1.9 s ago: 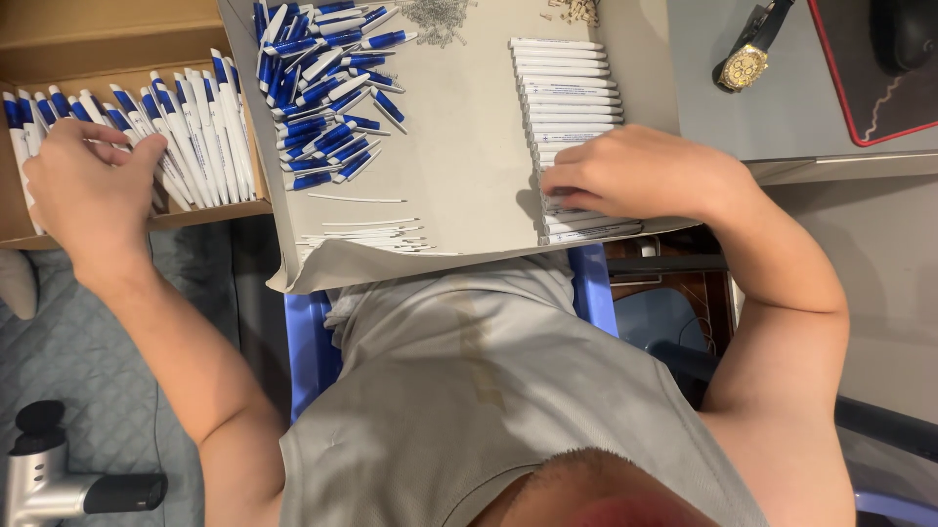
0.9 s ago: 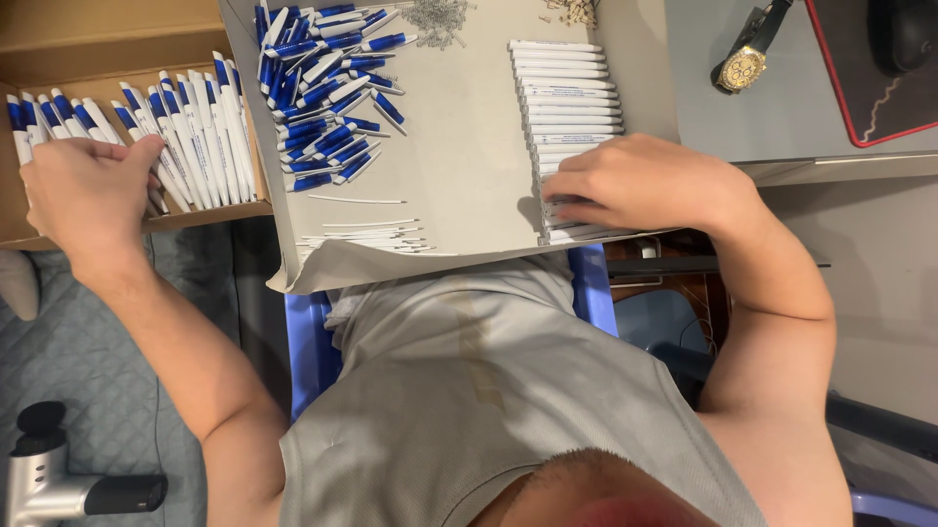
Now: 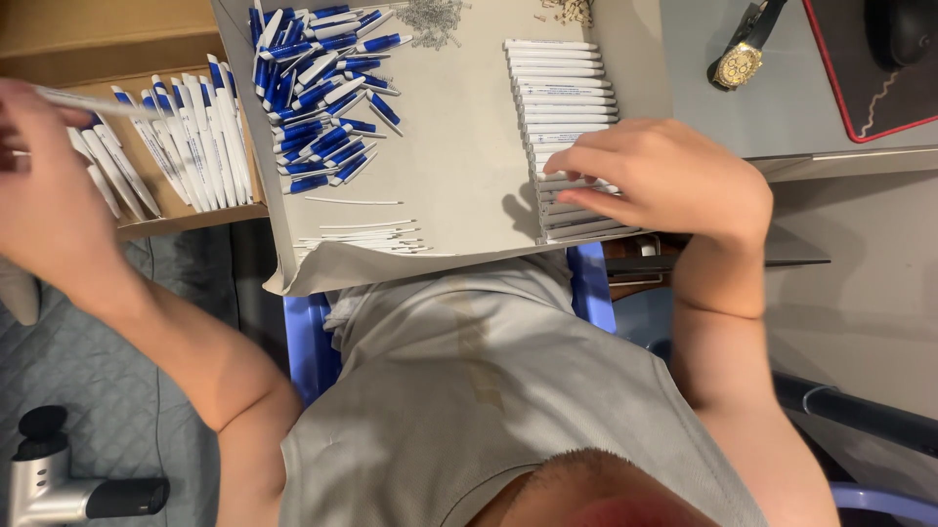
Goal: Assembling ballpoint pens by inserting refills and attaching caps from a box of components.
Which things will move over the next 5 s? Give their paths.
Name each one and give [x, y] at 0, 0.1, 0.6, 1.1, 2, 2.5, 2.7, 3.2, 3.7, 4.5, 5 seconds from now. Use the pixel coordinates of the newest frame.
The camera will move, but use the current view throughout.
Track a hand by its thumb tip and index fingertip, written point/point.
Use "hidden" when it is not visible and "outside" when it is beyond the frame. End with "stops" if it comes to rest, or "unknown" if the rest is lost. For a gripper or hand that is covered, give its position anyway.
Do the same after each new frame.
white ballpoint pen with blue cap: [76, 101] [89, 97] [433, 252] [484, 203] [502, 185] [499, 182] [502, 183] [508, 172] [505, 173] [507, 189] [510, 181]
left hand: [15, 93]/[67, 116] [9, 117]/[56, 122] [420, 270]/[413, 247] [456, 214]/[456, 201] [441, 201]/[450, 190] [433, 192]/[439, 198] [431, 192]/[437, 207] [448, 203]/[442, 163] [443, 206]/[434, 182] [441, 210]/[438, 240] [459, 228]/[445, 174]
right hand: [564, 195]/[564, 175] [567, 196]/[563, 169] [546, 222]/[538, 152] [552, 204]/[540, 195] [589, 159]/[591, 210] [574, 166]/[561, 190] [569, 172]/[558, 176] [575, 162]/[570, 168] [582, 153]/[574, 178] [565, 171]/[571, 168] [578, 167]/[578, 173]

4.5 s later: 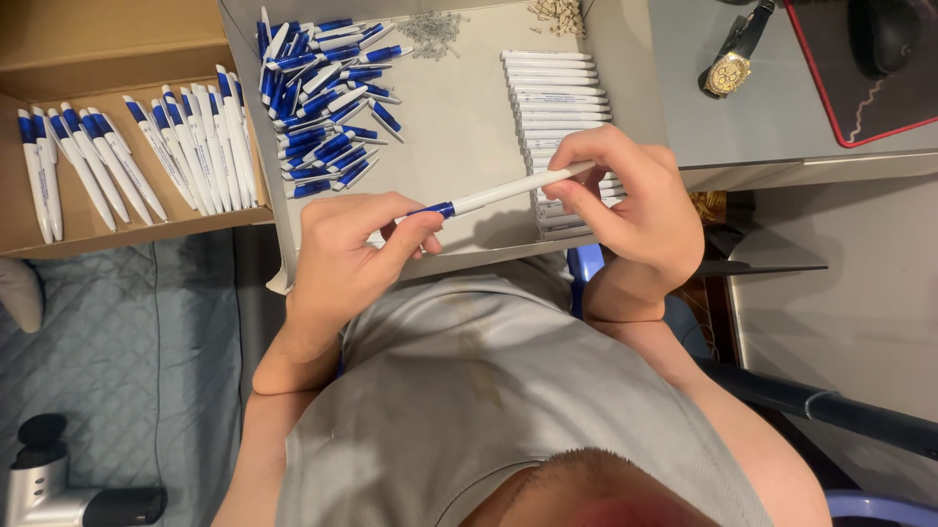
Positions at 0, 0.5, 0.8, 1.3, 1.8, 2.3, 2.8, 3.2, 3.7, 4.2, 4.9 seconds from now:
left hand: [435, 212]/[433, 242] [453, 230]/[438, 179] [446, 216]/[438, 189] [447, 218]/[445, 204] [442, 213]/[439, 213] [445, 217]/[446, 178] [447, 212]/[441, 186] [450, 215]/[447, 198] [445, 213]/[440, 219] [435, 212]/[435, 245] [451, 208]/[448, 194]
right hand: [555, 176]/[560, 173] [567, 172]/[567, 178] [583, 162]/[578, 191] [576, 162]/[572, 189] [562, 172]/[564, 179] [560, 176]/[567, 175] [584, 161]/[582, 198] [582, 163]/[578, 196] [563, 174]/[562, 181] [556, 180]/[564, 177] [574, 163]/[573, 196]

